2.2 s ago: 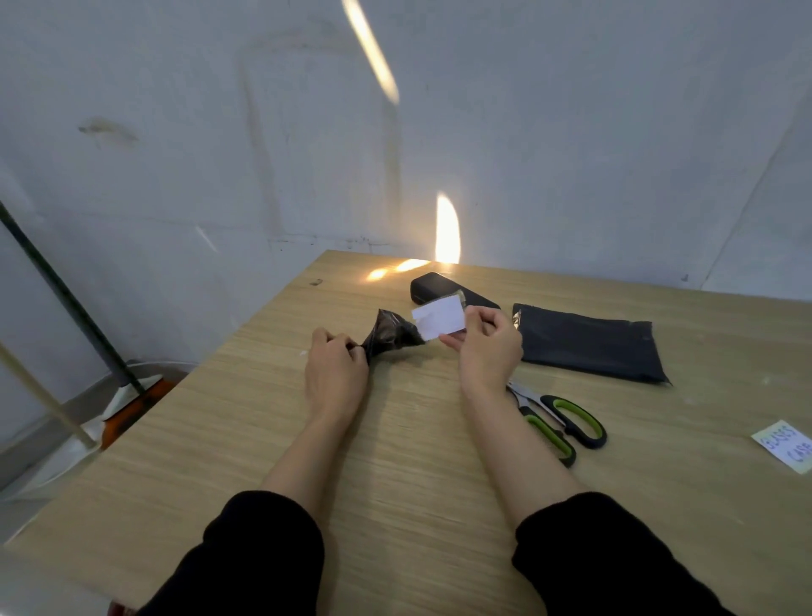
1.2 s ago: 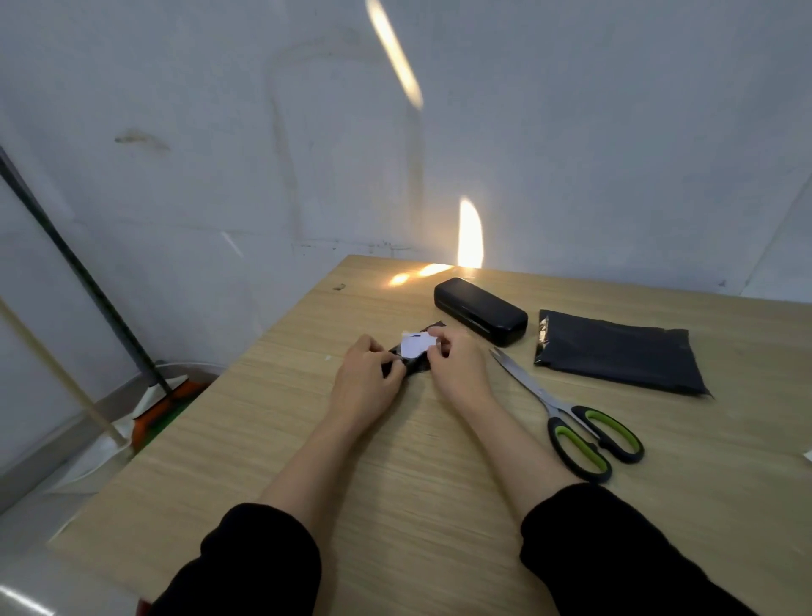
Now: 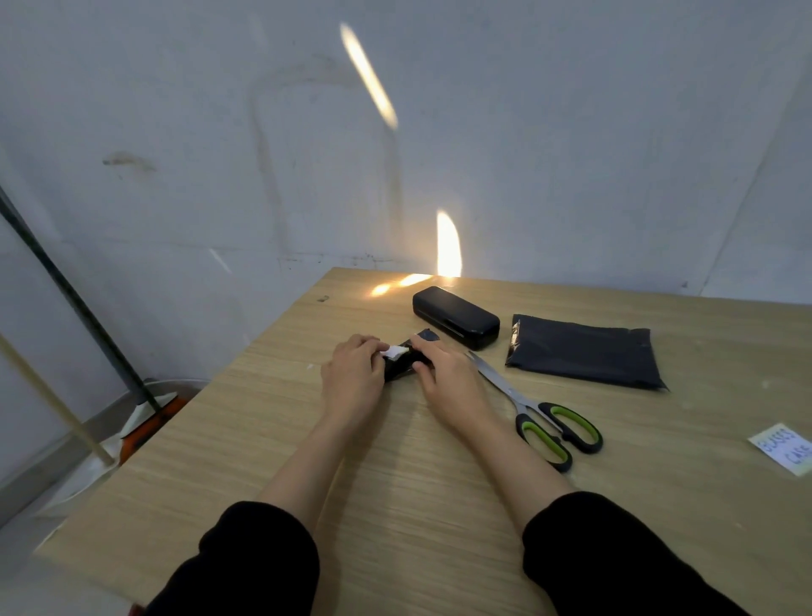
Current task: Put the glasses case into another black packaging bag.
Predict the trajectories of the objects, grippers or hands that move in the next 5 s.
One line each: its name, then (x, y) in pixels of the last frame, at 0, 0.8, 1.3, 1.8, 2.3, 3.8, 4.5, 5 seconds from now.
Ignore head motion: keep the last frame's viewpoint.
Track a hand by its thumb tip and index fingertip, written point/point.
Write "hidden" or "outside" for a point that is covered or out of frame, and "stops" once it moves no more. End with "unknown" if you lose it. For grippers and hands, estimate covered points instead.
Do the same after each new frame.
black glasses case: (455, 316) (471, 288) (541, 276) (647, 283) (669, 281) (759, 268) (742, 299) (745, 330)
smooth black packaging bag: (584, 352) (584, 352) (584, 352) (584, 352) (580, 351) (604, 360) (603, 357) (603, 364)
crumpled torn black packaging bag: (401, 363) (377, 361) stops
white paper label: (395, 352) (377, 341) stops
left hand: (373, 351)/(384, 343) (432, 307)/(429, 305) (484, 282)/(451, 288) (528, 297)/(510, 305) (534, 325)/(526, 322) (593, 289)/(602, 285) (588, 318)/(590, 297) (589, 319)/(595, 308)
right hand: (418, 359)/(412, 329) (461, 323)/(488, 300) (501, 323)/(524, 292) (611, 302)/(609, 307) (632, 305)/(636, 305) (655, 314)/(686, 301) (678, 313)/(678, 313) (676, 336)/(665, 346)

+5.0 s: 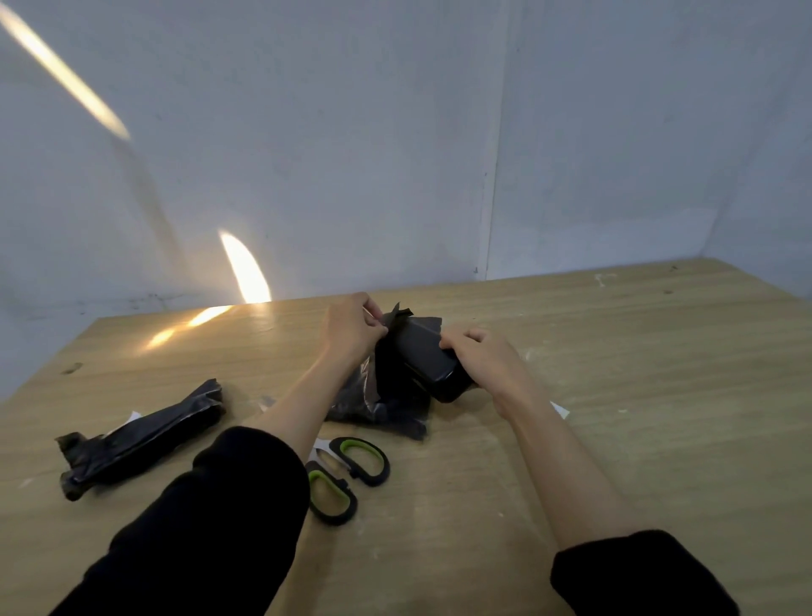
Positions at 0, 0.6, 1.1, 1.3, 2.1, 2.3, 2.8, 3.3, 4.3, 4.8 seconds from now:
black glasses case: (430, 357) (409, 353) (409, 353) (406, 353) (396, 364) (394, 362) hidden hidden hidden hidden
smooth black packaging bag: (383, 384) (359, 370) (353, 354) (354, 363) (341, 357) (342, 354) (334, 352) (324, 372) (316, 377) (312, 372)
left hand: (380, 331)/(381, 320) (372, 366)/(361, 364) (390, 383)/(372, 381) (373, 371)/(368, 375) (366, 353)/(374, 369) (365, 367)/(357, 359) (372, 370)/(333, 325) (354, 353)/(324, 326) (342, 354)/(297, 355) (344, 347)/(323, 362)
right hand: (442, 338)/(440, 347) (417, 342)/(414, 349) (421, 339)/(417, 345) (416, 342)/(414, 321) (386, 339)/(392, 330) (388, 337)/(388, 330) (376, 346)/(396, 339) (378, 339)/(374, 360) (377, 343)/(382, 351) (372, 331)/(378, 343)

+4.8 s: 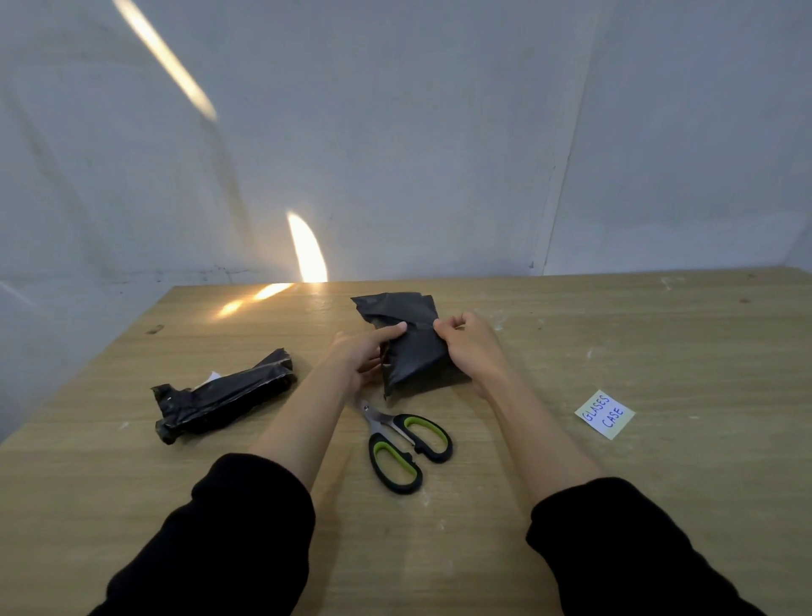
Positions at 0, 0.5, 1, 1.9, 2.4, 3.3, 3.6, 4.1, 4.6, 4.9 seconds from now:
smooth black packaging bag: (412, 343) (411, 325) (400, 315) (440, 334) (442, 339) stops
left hand: (408, 328)/(384, 342) (416, 325)/(391, 327) (405, 312)/(385, 318) (407, 332)/(393, 332) (411, 321)/(395, 326) (398, 323)/(390, 312) (393, 312)/(389, 310) (390, 316)/(385, 316) (390, 319)/(383, 316) (395, 315)/(374, 280)
right hand: (436, 316)/(441, 327) (436, 314)/(433, 319) (473, 301)/(498, 308) (473, 336)/(475, 325) (483, 325)/(484, 327) (484, 324)/(486, 316) (490, 318)/(498, 318) (473, 319)/(484, 309) (463, 313)/(470, 312) (461, 316)/(467, 318)

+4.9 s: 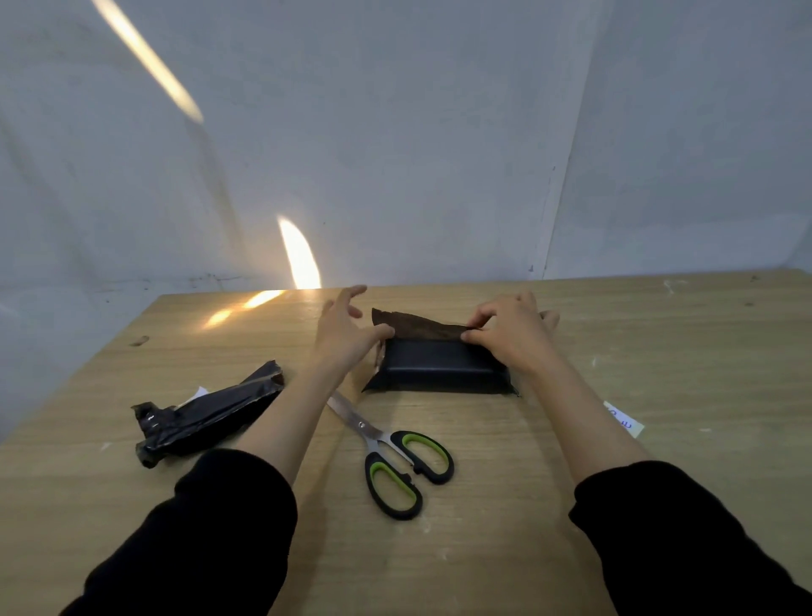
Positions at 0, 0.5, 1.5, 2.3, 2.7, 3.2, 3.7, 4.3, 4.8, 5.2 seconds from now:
smooth black packaging bag: (439, 356) (449, 367) (449, 375) (453, 370) (446, 364) (445, 361) (446, 362) (460, 362) stops
left hand: (391, 325)/(369, 288) (431, 339)/(432, 322) (434, 379)/(423, 352) (434, 374)/(419, 354) (413, 336)/(396, 332) (410, 340)/(382, 337) (411, 344)/(386, 344) (430, 348)/(442, 336) (436, 346)/(439, 332) (437, 346)/(439, 331)
right hand: (460, 326)/(466, 327) (466, 343)/(470, 341) (477, 356)/(475, 358) (479, 388)/(485, 366) (478, 381)/(485, 361) (478, 383)/(489, 357) (479, 384)/(489, 357) (484, 380)/(492, 359) (481, 369)/(492, 339) (500, 350)/(504, 356)

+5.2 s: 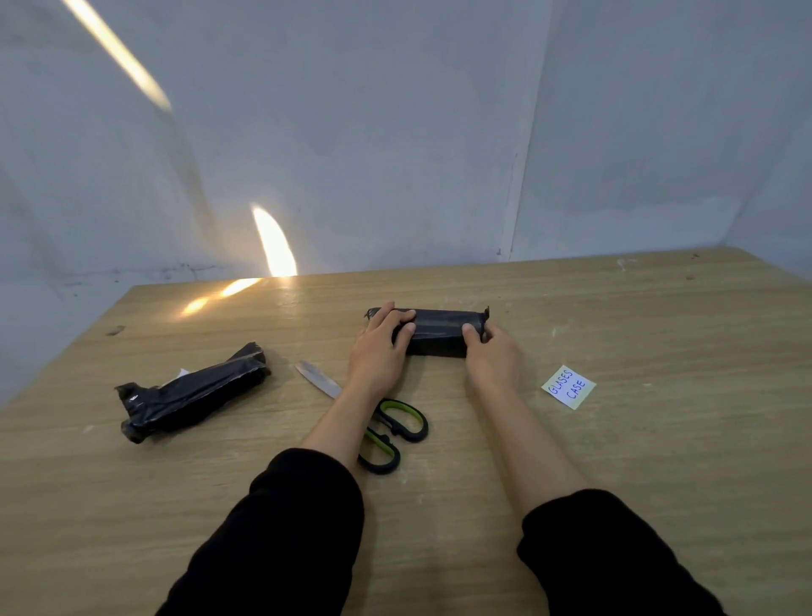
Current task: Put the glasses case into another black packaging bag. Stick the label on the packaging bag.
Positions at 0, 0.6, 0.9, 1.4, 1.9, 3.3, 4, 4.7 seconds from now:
smooth black packaging bag: (434, 331) (432, 330) (427, 330) (435, 328) (437, 344) (443, 350) stops
handwritten GLASES CASE label: (568, 386) (568, 386) (568, 386) (568, 386) (568, 386) (571, 389) (569, 388) (536, 348)
left hand: (411, 321)/(412, 309) (412, 320)/(413, 306) (411, 321)/(369, 298) (399, 306)/(381, 301) (406, 334)/(409, 317) (532, 389)/(529, 360) (528, 380)/(529, 361) (506, 337)/(500, 310)
right hand: (469, 324)/(473, 330) (471, 316)/(477, 308) (470, 315)/(480, 312) (476, 353)/(468, 305) (467, 364)/(469, 340) (579, 380)/(564, 380) (577, 383)/(561, 378) (534, 343)/(545, 310)

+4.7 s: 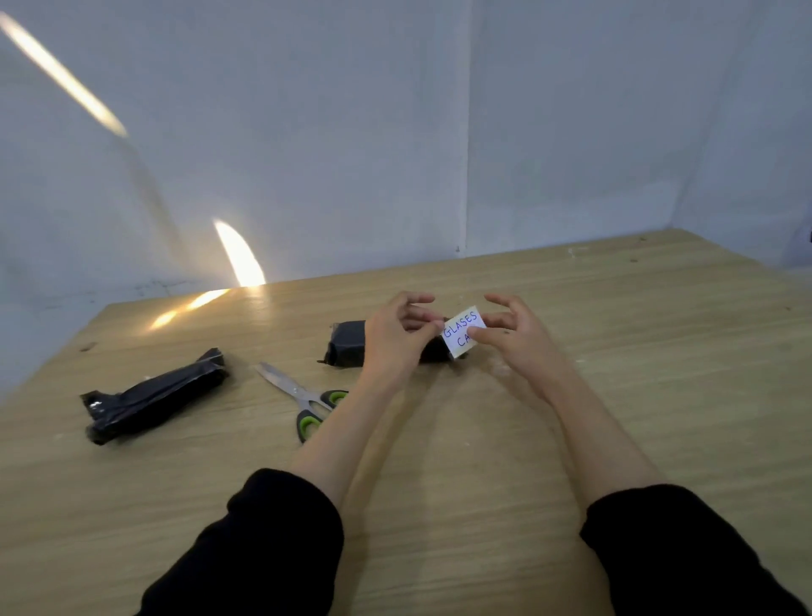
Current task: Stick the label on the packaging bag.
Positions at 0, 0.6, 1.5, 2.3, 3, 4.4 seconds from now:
smooth black packaging bag: (355, 344) (355, 344) (361, 344) (374, 345) stops
handwritten GLASES CASE label: (463, 331) (391, 303) (384, 323) (390, 326) stops
left hand: (440, 324)/(433, 300) (342, 288)/(342, 268) (360, 342)/(355, 310) (374, 354)/(374, 315) (375, 354)/(380, 320) (379, 328)/(385, 316)
right hand: (468, 329)/(481, 298) (400, 306)/(405, 307) (392, 323)/(406, 321) (394, 328)/(408, 322) (399, 332)/(416, 327) (407, 328)/(387, 317)

